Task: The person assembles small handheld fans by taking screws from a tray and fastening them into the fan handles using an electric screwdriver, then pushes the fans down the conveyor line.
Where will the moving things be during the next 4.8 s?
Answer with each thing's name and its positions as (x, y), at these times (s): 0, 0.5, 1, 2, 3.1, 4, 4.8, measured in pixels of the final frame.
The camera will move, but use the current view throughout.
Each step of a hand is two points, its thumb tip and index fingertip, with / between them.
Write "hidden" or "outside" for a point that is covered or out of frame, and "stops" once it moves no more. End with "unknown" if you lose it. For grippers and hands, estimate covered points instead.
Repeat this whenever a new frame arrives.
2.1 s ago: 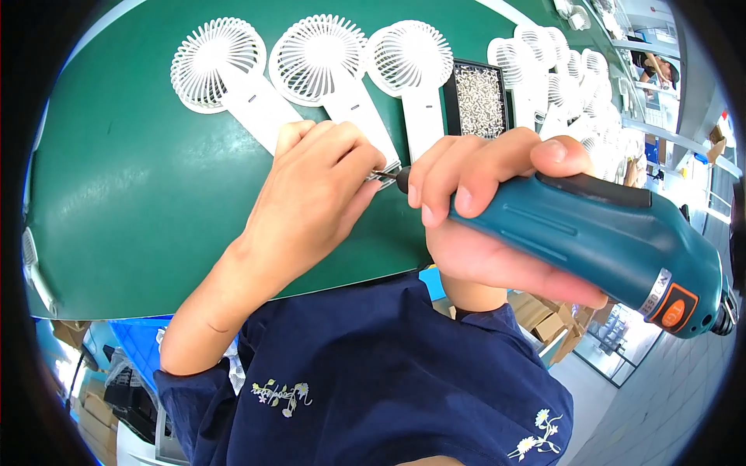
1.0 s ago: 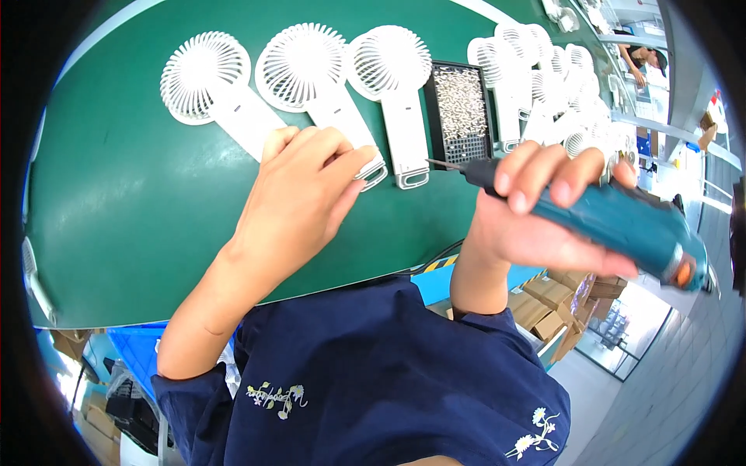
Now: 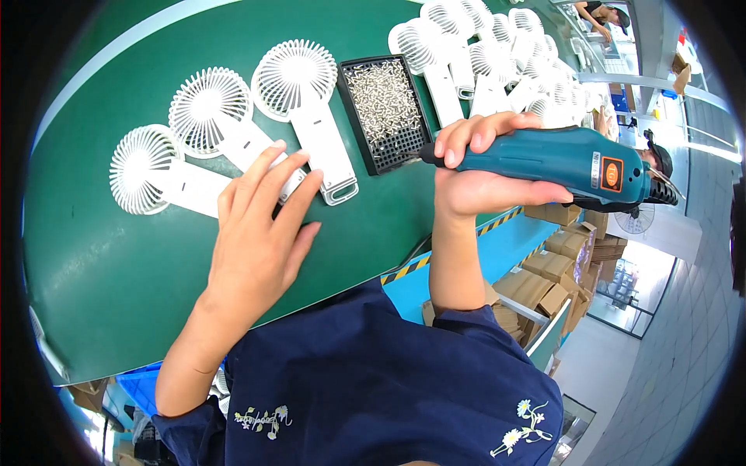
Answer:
teal electric screwdriver: (542, 160) (575, 202) (541, 242) (404, 226) (547, 156) (478, 220) (451, 271)
white handheld fan: (173, 181) (184, 186) (174, 208) (186, 199) (203, 198) (198, 198) (205, 197)
left hand: (299, 228)/(317, 175) (331, 225)/(343, 184) (298, 255)/(300, 243) (231, 222)/(230, 205) (229, 222)/(261, 192) (286, 262)/(276, 250) (246, 230)/(251, 190)
right hand: (568, 216)/(522, 109) (607, 260)/(602, 153) (559, 306)/(461, 195) (515, 343)/(313, 119) (583, 216)/(544, 99) (598, 251)/(526, 114) (550, 361)/(458, 166)

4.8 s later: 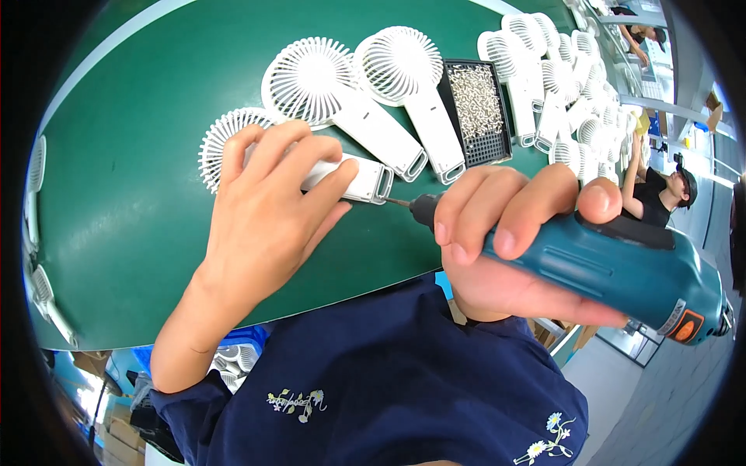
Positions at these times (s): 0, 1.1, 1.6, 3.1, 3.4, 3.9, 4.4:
teal electric screwdriver: (577, 259) (591, 195) (454, 133) (470, 166) (462, 170) (460, 166) (422, 167)
white handheld fan: (289, 165) (304, 162) outside stops
white handheld fan: hidden hidden hidden (50, 278) (50, 305) (217, 118) (424, 141)
white handheld fan: hidden hidden hidden (54, 302) (52, 304) (136, 140) (350, 118)
white handheld fan: hidden hidden hidden hidden hidden (48, 276) (56, 231)
left hand: (331, 205)/(352, 165) (332, 199)/(347, 179) (381, 207)/(379, 127) (84, 252)/(72, 272) (81, 285)/(69, 299) (227, 151)/(166, 148) (76, 224)/(76, 215)
right hand: (620, 336)/(618, 189) (635, 237)/(578, 135) (486, 136)/(413, 134) (496, 160)/(433, 166) (486, 164)/(437, 165) (482, 161)/(431, 163) (435, 160)/(389, 158)

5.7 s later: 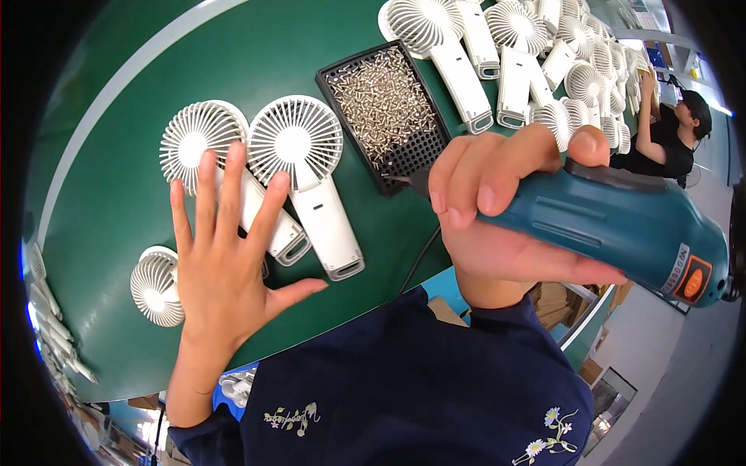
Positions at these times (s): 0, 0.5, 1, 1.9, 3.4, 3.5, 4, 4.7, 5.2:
teal electric screwdriver: (577, 221) (573, 216) (570, 271) (552, 354) (564, 316) (583, 286) (581, 179) (601, 228) (533, 354)
white handheld fan: (310, 181) (310, 181) (310, 181) (324, 171) (324, 181) stops
white handheld fan: (181, 283) (210, 288) stops
left hand: (318, 281)/(273, 170) (324, 276)/(279, 181) (355, 275)/(352, 260) (360, 273)/(366, 261) (336, 257)/(369, 207) (334, 263)/(368, 197) (308, 257)/(317, 193) (296, 245)/(294, 223) unknown
right hand: (628, 292)/(614, 126) (638, 292)/(615, 129) (663, 321)/(661, 190) (620, 393)/(593, 323) (603, 371)/(597, 284) (625, 348)/(642, 241) (614, 245)/(576, 96) (632, 319)/(654, 147) (576, 409)/(567, 335)

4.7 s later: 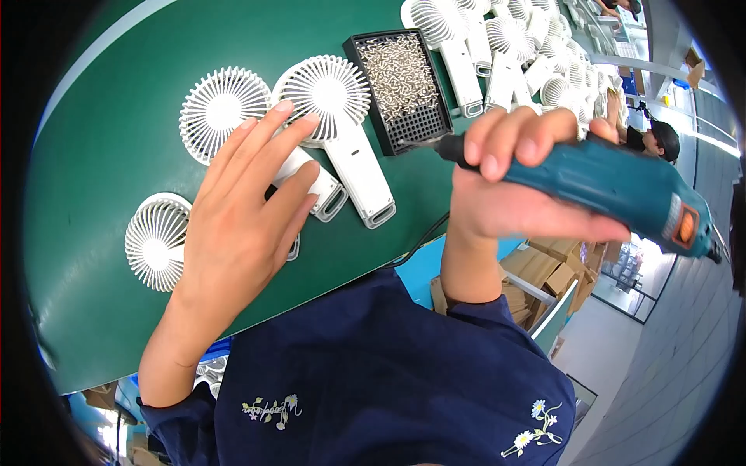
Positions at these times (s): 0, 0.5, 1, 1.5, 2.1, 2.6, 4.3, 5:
teal electric screwdriver: (583, 181) (547, 278) (530, 296) (566, 230) (536, 271) (574, 156) (566, 149) (575, 194)
right hand: (615, 262)/(620, 116) (589, 335)/(583, 235) (567, 352)/(547, 251) (617, 292)/(618, 180) (579, 327)/(548, 221) (604, 220)/(601, 104) (591, 204)/(579, 102) (640, 227)/(622, 138)

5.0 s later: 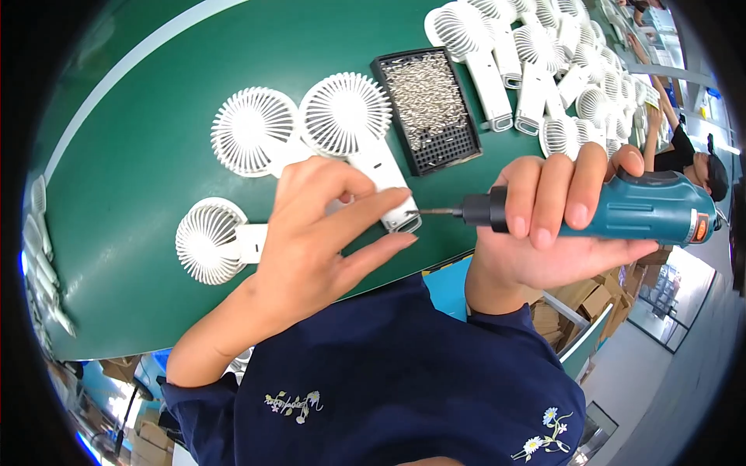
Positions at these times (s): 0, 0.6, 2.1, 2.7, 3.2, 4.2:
teal electric screwdriver: (594, 212) (571, 220) (595, 212) (596, 163) (602, 227) (524, 269)
left hand: (385, 241)/(399, 195) (370, 234)/(365, 218) (330, 216)/(340, 184) (327, 207)/(349, 191) (378, 241)/(393, 205) (331, 226)/(342, 185)
right hand: (663, 249)/(641, 150) (640, 285)/(563, 130) (642, 285)/(645, 145) (631, 217)/(597, 111) (673, 280)/(659, 170) (580, 356)/(504, 179)

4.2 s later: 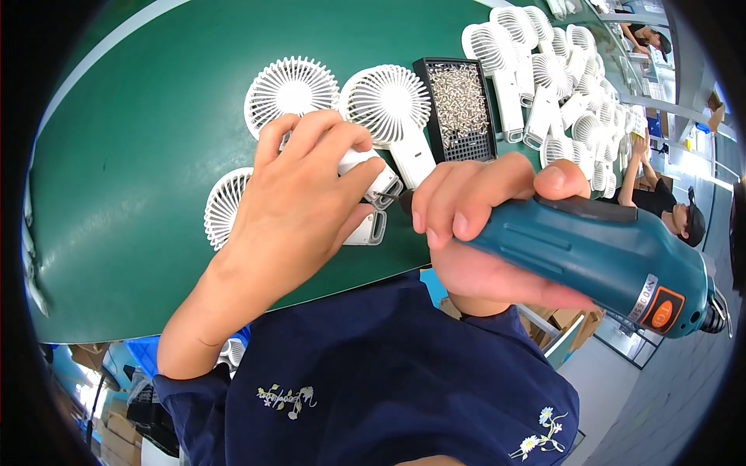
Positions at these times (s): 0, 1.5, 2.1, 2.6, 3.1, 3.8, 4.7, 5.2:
teal electric screwdriver: (565, 248) (596, 175) (599, 250) (570, 271) (552, 277) (597, 192) (587, 233) (565, 305)
white handheld fan: (280, 218) (280, 218) (280, 218) (295, 212) (294, 212) (300, 209) (293, 215) (304, 211)
left hand: (354, 210)/(375, 170) (352, 189)/(374, 159) (406, 231)/(410, 219) (348, 239)/(367, 200) (346, 238)/(359, 208) (357, 239)/(377, 216) (403, 248)/(407, 234) (352, 246)/(388, 206)
right hand: (597, 326)/(570, 176) (625, 223)/(602, 136) (648, 296)/(646, 199) (603, 334)/(583, 225) (556, 352)/(533, 221) (626, 243)/(609, 152) (640, 261)/(621, 176) (587, 350)/(565, 270)

